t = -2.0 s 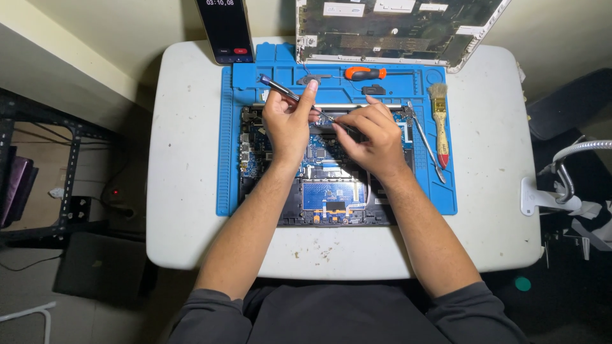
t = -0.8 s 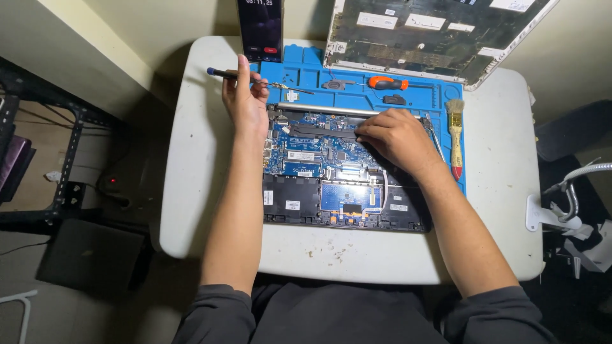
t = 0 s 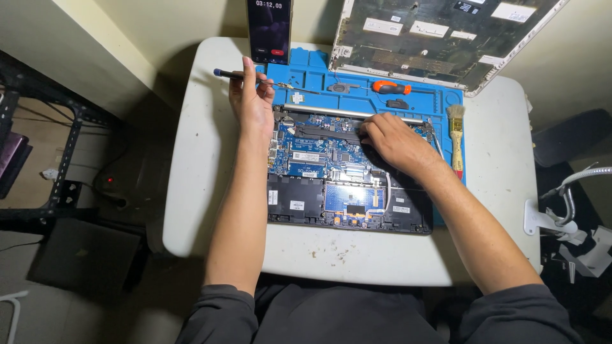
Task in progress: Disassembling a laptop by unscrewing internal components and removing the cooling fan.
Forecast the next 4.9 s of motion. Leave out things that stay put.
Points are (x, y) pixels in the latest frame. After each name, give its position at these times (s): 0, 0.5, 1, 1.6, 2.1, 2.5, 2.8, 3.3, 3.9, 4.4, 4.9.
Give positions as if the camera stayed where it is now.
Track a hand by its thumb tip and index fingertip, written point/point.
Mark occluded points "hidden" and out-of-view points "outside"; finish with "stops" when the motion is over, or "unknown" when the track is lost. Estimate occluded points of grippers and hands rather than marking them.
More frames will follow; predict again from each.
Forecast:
black screwdriver with blue cap: (262, 82) (263, 82) (258, 81) (255, 80) (258, 81) (259, 82) (259, 82) (259, 82) (265, 78) (296, 80) (380, 123)
heatsink with heat pipe: (344, 135) (346, 134) (387, 98) (440, 74) (406, 92) (388, 95) (384, 97) (384, 96) (393, 97) stops
left hand: (245, 60)/(252, 67) (246, 61)/(251, 68) (234, 61)/(242, 72) (226, 59)/(237, 75) (228, 59)/(238, 73) (229, 60)/(240, 75) (231, 59)/(241, 75) (233, 59)/(242, 75) (245, 56)/(254, 72) (284, 64)/(294, 64) (384, 121)/(387, 108)
right hand: (367, 139)/(366, 130) (366, 137)/(366, 131) (407, 107)/(404, 104) (460, 84)/(445, 92) (421, 116)/(424, 97) (409, 108)/(407, 94) (403, 109)/(400, 94) (404, 109)/(406, 90) (414, 145)/(412, 133) (435, 150)/(433, 139) (424, 151)/(416, 143)

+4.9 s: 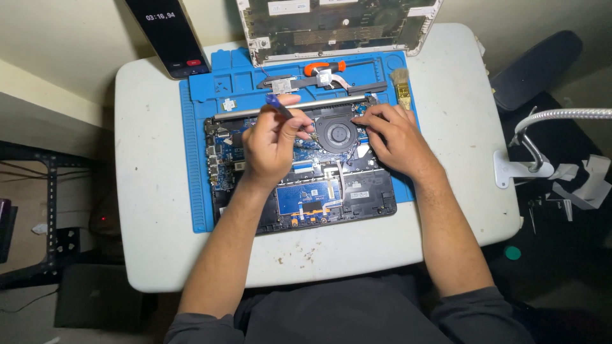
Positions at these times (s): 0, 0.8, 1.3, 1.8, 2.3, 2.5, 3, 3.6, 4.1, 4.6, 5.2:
black screwdriver with blue cap: (293, 119) (298, 120) (315, 130) (340, 118) (333, 120) (331, 114) (345, 124) (339, 119) (323, 115) (274, 107) (281, 112)
left hand: (296, 117)/(297, 102) (303, 121)/(306, 103) (321, 129)/(333, 120) (352, 125)/(336, 122) (354, 121)/(335, 124) (351, 131)/(345, 118) (348, 135)/(346, 118) (340, 131)/(347, 116) (337, 130)/(328, 119) (282, 97)/(271, 104) (265, 97)/(277, 102)
right hand: (368, 130)/(358, 123) (366, 131)/(357, 125) (370, 125)/(361, 113) (338, 152)/(339, 121) (326, 147)/(333, 124) (327, 142)/(337, 120) (321, 152)/(334, 121) (327, 148)/(331, 128) (342, 133)/(337, 123) (336, 136)/(342, 126) (350, 121)/(350, 123)

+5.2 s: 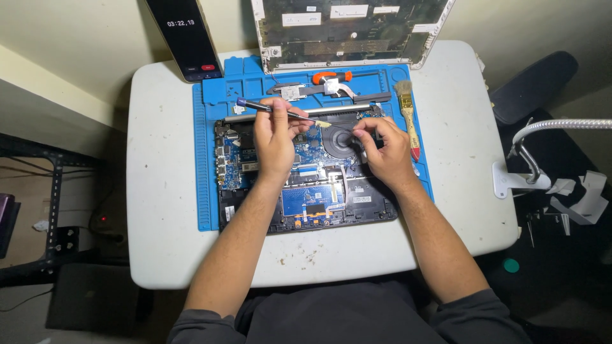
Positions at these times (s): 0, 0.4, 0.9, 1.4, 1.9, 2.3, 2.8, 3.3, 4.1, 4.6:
black screwdriver with blue cap: (291, 116) (301, 120) (304, 123) (325, 99) (367, 90) (363, 87) (375, 91) (380, 94) (374, 89) (374, 91)
left hand: (276, 101)/(287, 106) (293, 107)/(302, 114) (305, 112)/(312, 119) (332, 93)/(325, 88) (371, 86)/(374, 81) (368, 83)/(373, 78) (374, 92)/(392, 86) (377, 97)/(388, 99) (391, 86)/(394, 82) (386, 98)/(388, 80)
right hand: (356, 127)/(355, 129) (350, 131)/(353, 131) (337, 139)/(345, 131) (377, 119)/(372, 116) (361, 127)/(359, 124) (361, 124)/(360, 122) (361, 125)/(365, 123) (362, 127)/(365, 126) (355, 126)/(375, 113) (354, 131)/(371, 103)

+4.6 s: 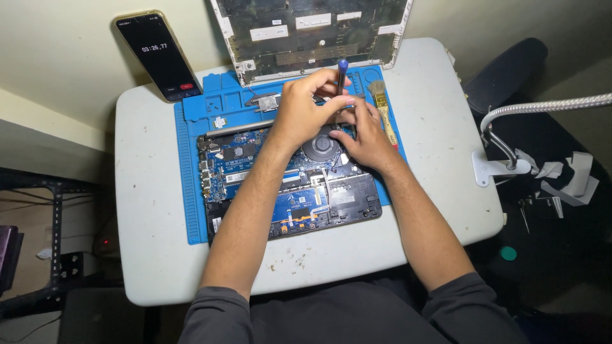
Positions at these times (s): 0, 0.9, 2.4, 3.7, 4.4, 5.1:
black screwdriver with blue cap: (339, 92) (301, 92) (269, 124) (211, 114) (218, 116) (211, 116)
black cooling fan: (321, 145) (321, 145) (321, 145) (321, 140) (323, 134) (352, 75)
left hand: (352, 97)/(351, 80) (313, 91)/(311, 82) (268, 114)/(268, 115) (195, 103)/(206, 104) (206, 104)/(215, 105) (200, 107)/(212, 108)
right hand: (331, 132)/(343, 103) (349, 114)/(340, 101) (310, 141)/(320, 140) (330, 154)/(328, 125) (325, 156)/(327, 119) (349, 99)/(363, 58)

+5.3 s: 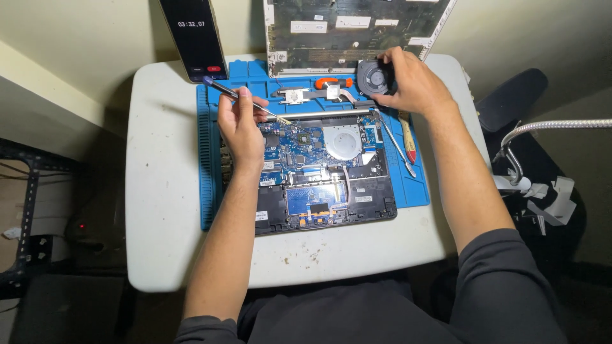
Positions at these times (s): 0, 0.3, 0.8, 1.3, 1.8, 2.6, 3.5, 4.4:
black screwdriver with blue cap: (250, 101) (252, 102) (252, 102) (254, 102) (247, 101) (171, 111) (177, 112) (183, 112)
left hand: (242, 91)/(250, 94) (245, 92)/(252, 94) (245, 91)/(253, 94) (247, 92)/(256, 94) (235, 88)/(242, 91) (143, 99)/(157, 105) (152, 98)/(165, 105) (157, 98)/(171, 106)
right hand: (373, 100)/(385, 62) (373, 97)/(381, 63) (373, 90)/(381, 68) (378, 90)/(384, 71) (385, 87)/(390, 88) (350, 160)/(349, 158) (343, 189)/(343, 169) (337, 184)/(336, 178)

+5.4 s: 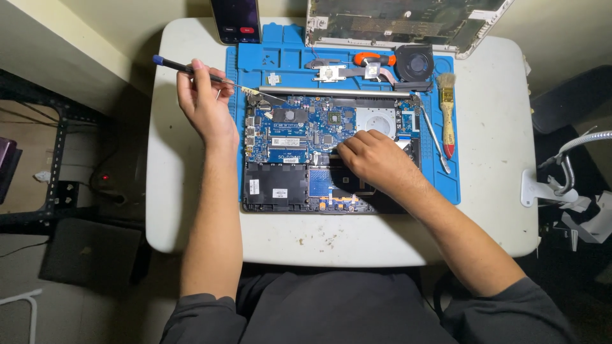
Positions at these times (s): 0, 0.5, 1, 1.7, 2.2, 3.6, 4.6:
black screwdriver with blue cap: (216, 78) (217, 80) (219, 80) (223, 78) (270, 92) (281, 149) (233, 131)
left hand: (196, 64)/(209, 76) (195, 63)/(209, 76) (198, 64)/(210, 75) (203, 62)/(213, 72) (271, 74)/(249, 68) (269, 136)/(237, 138) (226, 118)/(180, 116)
right hand: (349, 148)/(351, 154) (343, 148)/(342, 142) (310, 206)/(326, 162) (303, 198)/(333, 167) (320, 200)/(344, 176) (350, 180)/(361, 169) (333, 189)/(338, 160)

